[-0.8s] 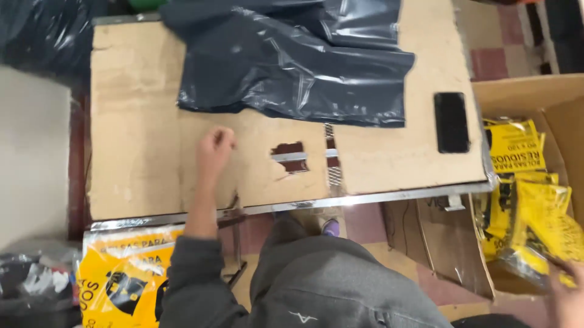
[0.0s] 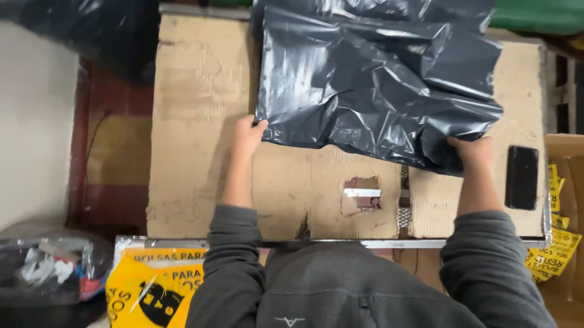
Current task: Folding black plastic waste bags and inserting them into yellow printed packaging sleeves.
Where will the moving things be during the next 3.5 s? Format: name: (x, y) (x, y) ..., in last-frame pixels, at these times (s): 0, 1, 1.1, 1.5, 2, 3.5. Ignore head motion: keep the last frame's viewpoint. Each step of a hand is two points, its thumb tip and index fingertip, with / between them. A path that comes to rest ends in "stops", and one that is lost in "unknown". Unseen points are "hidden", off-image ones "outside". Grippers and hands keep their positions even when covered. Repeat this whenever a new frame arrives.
black plastic waste bag: (376, 84) (396, 143) (392, 170) outside (399, 159) (369, 123)
left hand: (266, 122)/(263, 123) (276, 155)/(301, 143) (252, 191)/(259, 177) outside (288, 139)/(262, 99) (344, 77)/(339, 59)
right hand: (448, 141)/(470, 145) (520, 218)/(519, 206) (505, 246)/(501, 235) outside (537, 157)/(537, 146) (458, 60)/(463, 59)

